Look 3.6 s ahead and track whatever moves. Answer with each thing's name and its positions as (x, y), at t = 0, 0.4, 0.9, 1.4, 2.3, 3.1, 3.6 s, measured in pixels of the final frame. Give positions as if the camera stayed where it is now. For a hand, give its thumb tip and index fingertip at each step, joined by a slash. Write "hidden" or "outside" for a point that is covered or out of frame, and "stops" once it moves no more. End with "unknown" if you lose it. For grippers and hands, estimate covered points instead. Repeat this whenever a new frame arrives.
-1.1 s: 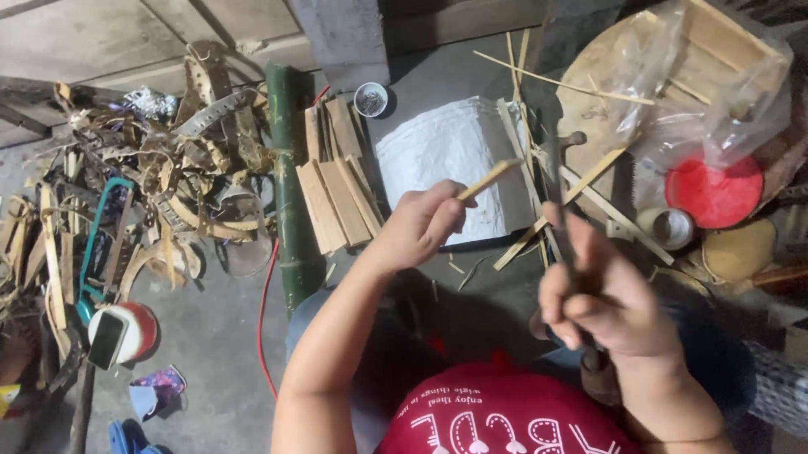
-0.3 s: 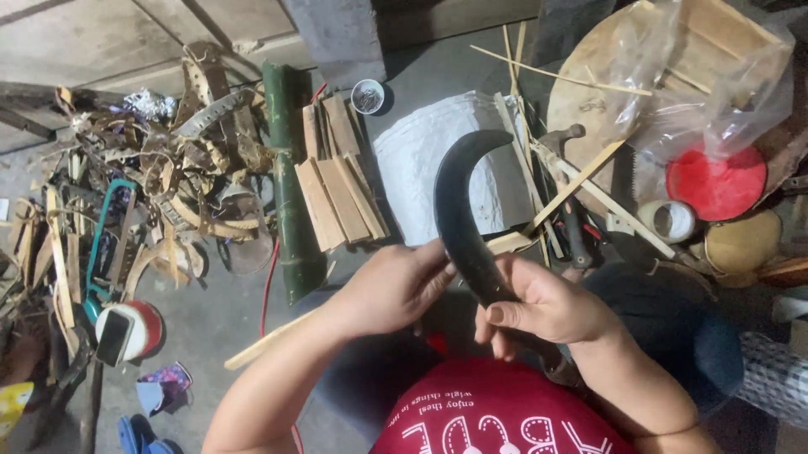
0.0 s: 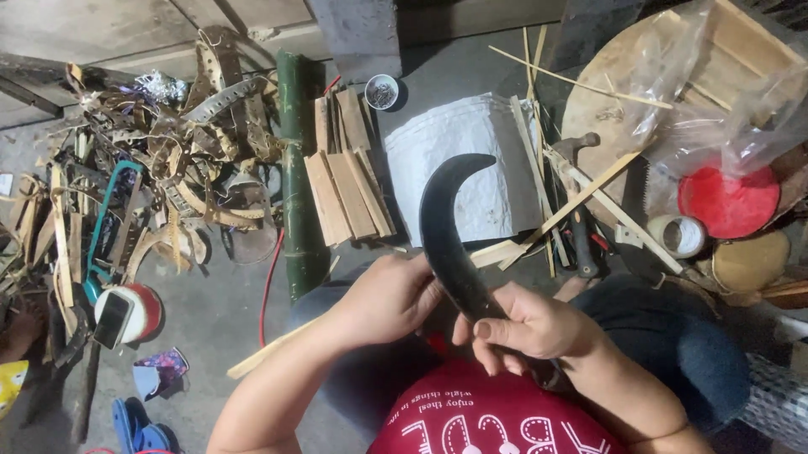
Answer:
curved dark sickle knife: (458, 280) (436, 304) (518, 242) (452, 287) (512, 253) (446, 259) (428, 296)
flat pale bamboo strip: (376, 305) (361, 330) (360, 324) (370, 302) (373, 302) (367, 254) (321, 300)
left hand: (447, 282)/(439, 288) (430, 316)/(423, 321) (354, 346)/(352, 343) (437, 294)/(437, 289) (361, 320)/(363, 310) (441, 235)/(427, 256) (402, 289)/(396, 287)
right hand: (477, 330)/(462, 343) (460, 358)/(461, 369) (527, 291)/(521, 297) (479, 343)/(460, 355) (508, 288)/(507, 310) (468, 306)/(469, 326) (479, 333)/(474, 342)

